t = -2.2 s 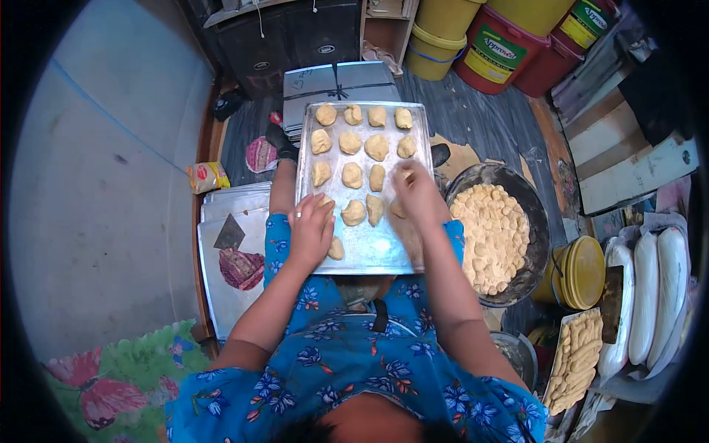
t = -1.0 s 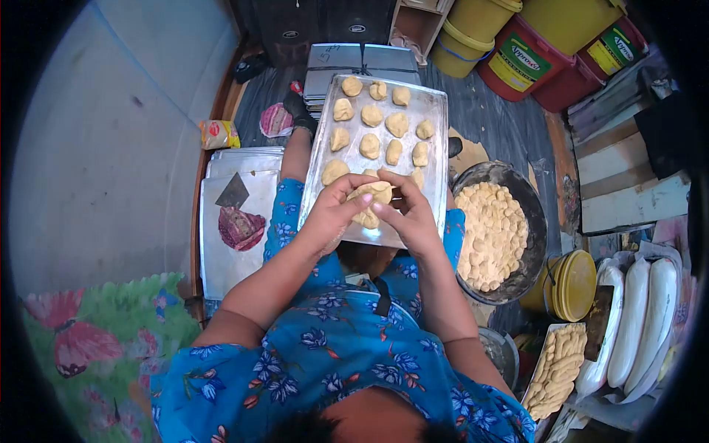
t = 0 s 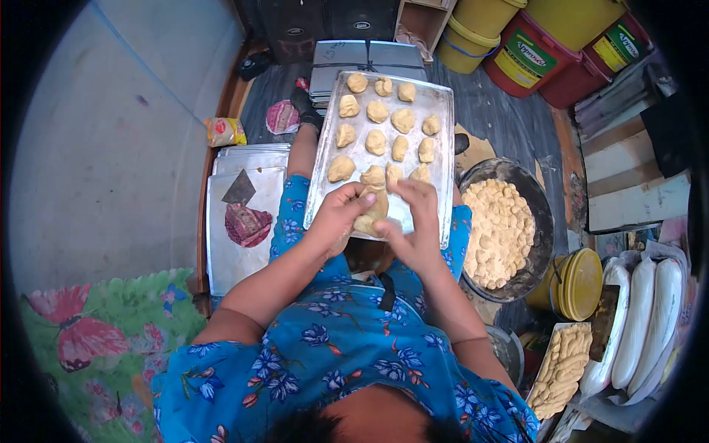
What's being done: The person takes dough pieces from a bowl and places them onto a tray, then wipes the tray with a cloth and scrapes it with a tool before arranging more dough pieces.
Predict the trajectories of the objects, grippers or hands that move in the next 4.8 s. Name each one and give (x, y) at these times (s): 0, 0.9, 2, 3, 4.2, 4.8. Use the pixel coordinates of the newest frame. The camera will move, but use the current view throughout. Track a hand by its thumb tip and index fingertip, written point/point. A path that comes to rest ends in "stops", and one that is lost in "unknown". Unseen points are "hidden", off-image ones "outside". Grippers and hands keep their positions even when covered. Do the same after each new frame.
rolled dough piece: (372, 208) (391, 208) (381, 209) hidden hidden (399, 233)
left hand: (372, 199)/(376, 194) (390, 212)/(396, 198) (385, 208)/(391, 194) (333, 201)/(335, 202) (362, 273)/(365, 270) (402, 247)/(396, 201)
right hand: (377, 216)/(384, 199) (393, 208)/(396, 194) (388, 225)/(394, 211) (388, 251)/(385, 247) (349, 241)/(349, 239) (404, 252)/(406, 231)

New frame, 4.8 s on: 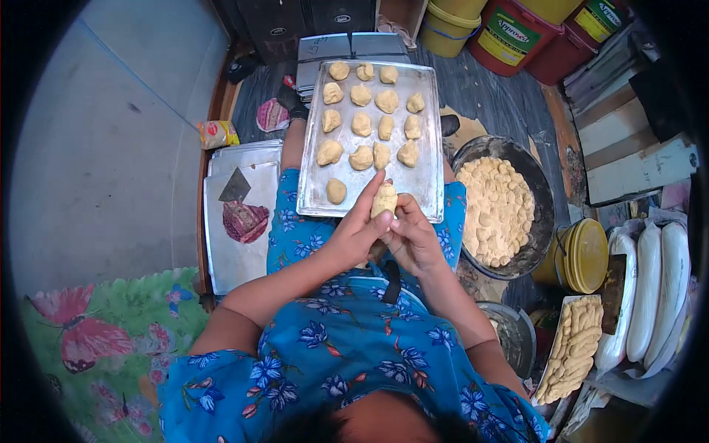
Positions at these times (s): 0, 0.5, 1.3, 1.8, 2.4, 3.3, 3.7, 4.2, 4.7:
rolled dough piece: (384, 200) (391, 228) (370, 189) (379, 175) (416, 79) stops
left hand: (390, 215)/(380, 172) (356, 177)/(346, 148) (375, 181)/(370, 172) (371, 169)/(371, 158) (383, 127)/(379, 116) (327, 131)/(324, 112) (330, 127)/(330, 106) (332, 129)/(331, 109) (334, 161)/(335, 140)
right hand: (393, 221)/(393, 201) (404, 236)/(400, 217) (391, 218)/(399, 188) (378, 183)/(383, 162) (418, 77)/(419, 79) (410, 76)/(417, 62) (410, 104)/(415, 90) (364, 128)/(361, 112) (388, 134)/(389, 115)

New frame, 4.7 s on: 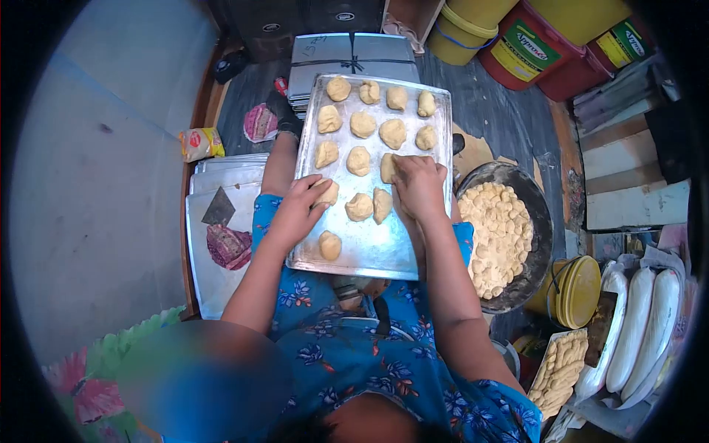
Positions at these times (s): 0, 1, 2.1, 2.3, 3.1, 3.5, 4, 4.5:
oval dough piece: hidden hidden hidden hidden hidden hidden (368, 260) (386, 270)
left hand: (328, 211)/(330, 184) (342, 250)/(341, 224) (465, 298)/(490, 285) (459, 308)/(479, 295) (456, 309)/(475, 293) (451, 306)/(463, 290) (352, 255)/(349, 239) (360, 253)/(363, 238)
right hand: (393, 181)/(396, 157) (411, 238)/(420, 208) (479, 251)/(495, 245) (467, 261)/(478, 251) (473, 268)/(477, 260) (491, 274)/(495, 270) (367, 247)/(371, 237) (383, 257)/(388, 243)

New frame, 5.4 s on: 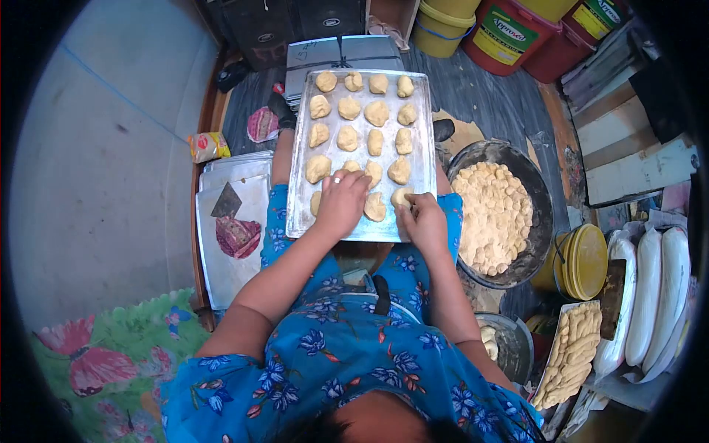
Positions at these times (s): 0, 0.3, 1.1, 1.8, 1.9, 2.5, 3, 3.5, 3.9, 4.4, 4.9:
left hand: (366, 197)/(371, 180) (371, 183)/(374, 169) (354, 177)/(348, 158) (326, 213)/(324, 196) (322, 217)/(320, 198) (330, 217)/(330, 198) (340, 221)/(337, 202) (353, 222)/(354, 201) (306, 173)/(302, 157) (320, 110)/(314, 98) (340, 113)/(342, 97)
right hand: (403, 208)/(410, 198) (400, 212)/(407, 199) (402, 185)/(409, 167) (376, 221)/(376, 196) (372, 220)/(375, 195) (396, 214)/(395, 195) (391, 218)/(395, 193) (394, 210)/(399, 188) stops

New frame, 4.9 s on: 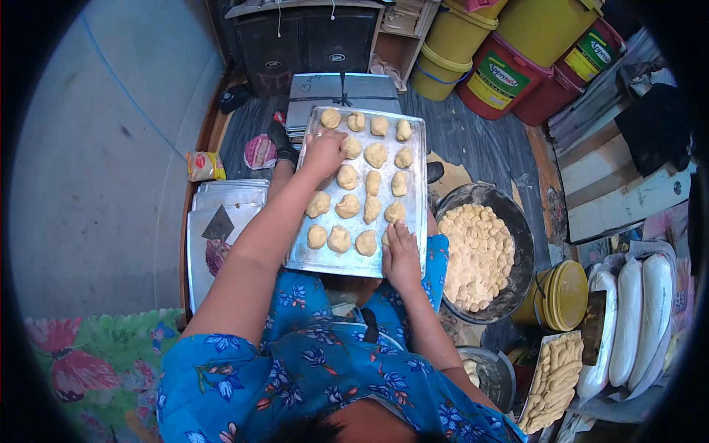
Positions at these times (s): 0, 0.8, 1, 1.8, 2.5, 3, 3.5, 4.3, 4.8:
metal baking tray with dough pieces: (359, 190) (364, 191) (365, 191) (346, 195) (328, 194) (287, 204) stops
empty metal baking tray: (211, 249) (211, 249) (211, 249) (211, 249) (211, 249) (211, 249) (229, 267) (146, 284) (194, 220)
red patterned cloth: (216, 256) (216, 256) (216, 256) (216, 256) (216, 256) (216, 256) (216, 256) (216, 256) (233, 238)
left hand: (343, 152)/(346, 137) (367, 154)/(374, 150) (368, 156)/(376, 148) (315, 226)/(299, 199) (324, 186)/(316, 165) (236, 229)/(221, 221) (214, 319)/(216, 321) (148, 264)/(152, 270) (167, 248)/(166, 246)
right hand: (387, 248)/(391, 226) (386, 248)/(391, 226) (386, 249)/(391, 227) (354, 243)/(358, 212) (338, 249)/(340, 218) (318, 266)/(311, 256) (276, 288)/(256, 277) (195, 314)/(178, 276) (265, 188)/(266, 185)

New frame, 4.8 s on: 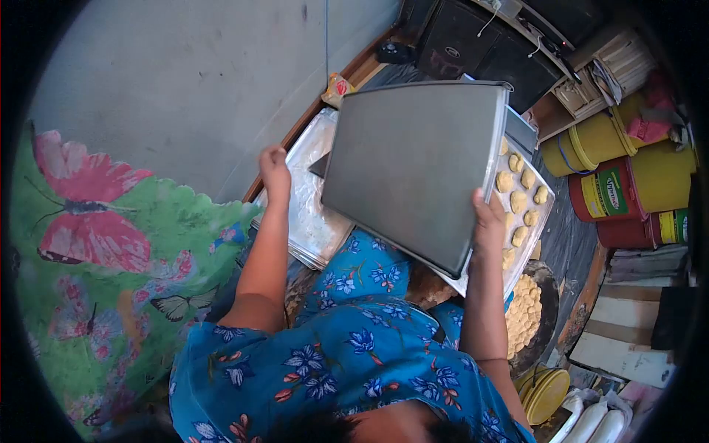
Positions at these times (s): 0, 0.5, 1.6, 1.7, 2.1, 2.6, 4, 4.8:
empty metal baking tray: (415, 172) (465, 133) (381, 189) (384, 192) (382, 183) (380, 189) (398, 185) (394, 189)
red patterned cloth: (354, 185) (371, 178) (357, 194) (339, 197) (368, 218) (326, 186) (330, 176) (408, 229)
left hand: (283, 151)/(282, 148) (371, 204)/(371, 179) (376, 185)/(366, 169) (353, 183)/(346, 175) (384, 222)/(385, 208) (336, 171)/(332, 174) (341, 166)/(335, 160) (418, 266)/(423, 258)
right hand: (475, 187)/(466, 180) (523, 188)/(516, 179) (428, 200)/(421, 193) (430, 202)/(423, 197) (433, 191)/(425, 188) (428, 210)/(426, 204) (430, 215)/(433, 204) (453, 212)/(436, 214)

